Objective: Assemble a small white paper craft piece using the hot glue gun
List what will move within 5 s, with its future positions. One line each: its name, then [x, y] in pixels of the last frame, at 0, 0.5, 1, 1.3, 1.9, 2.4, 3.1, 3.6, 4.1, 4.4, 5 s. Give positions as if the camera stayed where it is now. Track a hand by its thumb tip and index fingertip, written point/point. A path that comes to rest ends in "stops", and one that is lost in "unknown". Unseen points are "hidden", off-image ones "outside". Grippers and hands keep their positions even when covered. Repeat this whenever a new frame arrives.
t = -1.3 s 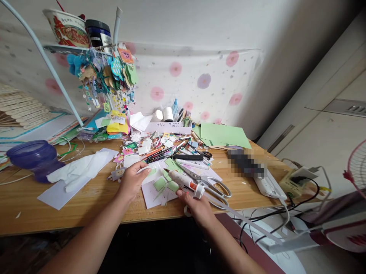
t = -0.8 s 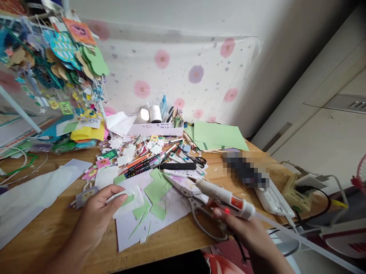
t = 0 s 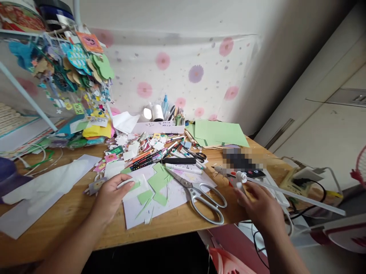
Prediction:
white hot glue gun: [237, 178] [233, 185] [233, 185] [233, 185] [233, 185] [233, 185] [233, 185] [233, 185] [233, 185] [233, 185] [236, 180]
small white paper craft piece: [135, 185] [129, 190] [132, 196] [133, 193] [132, 190] [131, 198] [128, 199] [129, 200] [131, 200] [130, 200] [128, 190]
left hand: [135, 182]/[131, 181] [133, 188]/[131, 186] [132, 191]/[131, 189] [134, 192]/[133, 189] [136, 190]/[135, 189] [133, 188]/[132, 191] [128, 183]/[128, 187] [127, 184]/[125, 188] [131, 188]/[130, 192] [134, 190]/[134, 193] [129, 183]/[129, 187]
right hand: [237, 188]/[242, 189] [153, 185]/[152, 183] [138, 184]/[141, 189] [139, 183]/[141, 190] [137, 183]/[140, 189] [140, 182]/[139, 192] [132, 189]/[135, 194] [135, 187]/[137, 192] [136, 186]/[138, 189] [135, 188]/[137, 191] [232, 189]/[240, 186]

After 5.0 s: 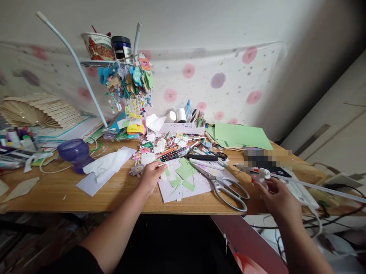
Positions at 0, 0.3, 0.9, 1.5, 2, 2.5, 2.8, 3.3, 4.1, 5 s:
white hot glue gun: [259, 174] [253, 171] [192, 180] [191, 179] [191, 180] [191, 181] [190, 182] [190, 184] [193, 185] [248, 169]
right hand: [255, 182]/[263, 181] [235, 178]/[236, 176] [183, 187]/[183, 184] [182, 187]/[182, 182] [181, 188]/[182, 185] [182, 188]/[183, 188] [182, 189]/[183, 187] [182, 191]/[182, 186] [186, 194]/[186, 194] [245, 175]/[252, 179]

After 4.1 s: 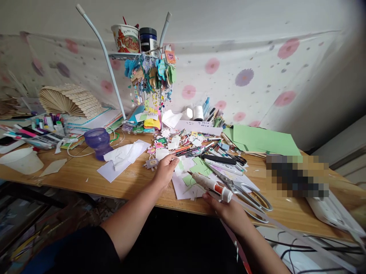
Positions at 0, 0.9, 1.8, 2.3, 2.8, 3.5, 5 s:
white hot glue gun: [213, 186] [275, 178] [278, 190] stops
small white paper craft piece: [178, 164] [182, 170] [187, 174] [188, 171] [187, 169] [188, 171] [186, 174]
left hand: [179, 159]/[180, 161] [187, 163]/[183, 166] [189, 167]/[187, 168] [188, 169]/[184, 172] [190, 170]/[187, 171] [189, 170]/[187, 172] [186, 165]/[184, 168]
right hand: [204, 194]/[203, 193] [270, 184]/[277, 189] [192, 169]/[193, 172] [191, 171]/[192, 173] [192, 172]/[187, 169] [192, 169]/[192, 170] [188, 171]/[189, 175]

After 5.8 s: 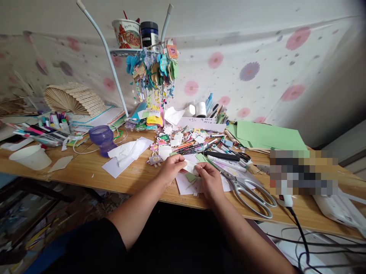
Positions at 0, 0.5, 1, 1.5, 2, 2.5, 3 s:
left hand: [189, 162]/[186, 164] [191, 162]/[186, 165] [193, 164]/[189, 166] [194, 166]/[190, 169] stops
right hand: [196, 165]/[196, 170] [196, 166]/[196, 163] [197, 165]/[195, 161] [198, 164]/[196, 170] stops

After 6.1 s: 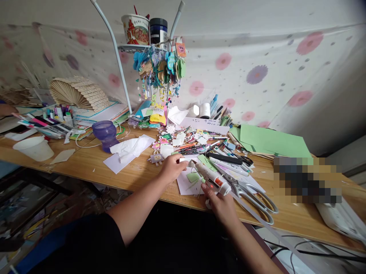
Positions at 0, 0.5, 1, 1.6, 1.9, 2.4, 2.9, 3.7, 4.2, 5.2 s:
white hot glue gun: hidden [213, 179] [211, 180] [217, 180] [281, 176] [289, 182] [289, 185] [288, 192] stops
small white paper craft piece: [186, 161] [186, 160] [186, 159] [184, 156] [188, 158] [189, 159] [187, 161] [191, 164] [192, 169] [191, 170]
left hand: [189, 162]/[187, 164] [188, 160]/[186, 161] [187, 158]/[186, 157] [186, 156]/[183, 155] [188, 157]/[186, 158] [189, 159]/[186, 160] [189, 160]/[187, 161] [191, 165]/[188, 165] [192, 170]/[189, 169] [199, 178]/[194, 172]

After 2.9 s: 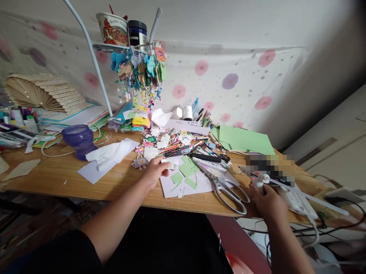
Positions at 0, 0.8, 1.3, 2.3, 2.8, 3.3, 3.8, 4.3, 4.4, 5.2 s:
white hot glue gun: [259, 178] [256, 186] stops
small white paper craft piece: [170, 164] [174, 166] [175, 172] [174, 172] [174, 171] [174, 172] [174, 169] [175, 167] stops
left hand: [173, 163]/[170, 164] [175, 167]/[172, 168] [175, 172]/[173, 172] [182, 180]/[177, 174] [181, 178]/[178, 173] [179, 180]/[177, 175] [180, 176]/[177, 172] stops
right hand: [250, 185]/[254, 193] [188, 179]/[184, 174] [182, 180]/[177, 180] [181, 177]/[183, 162] [184, 176]/[185, 165] [180, 175]/[181, 177] [181, 175]/[184, 169] [182, 174]/[182, 174] stops

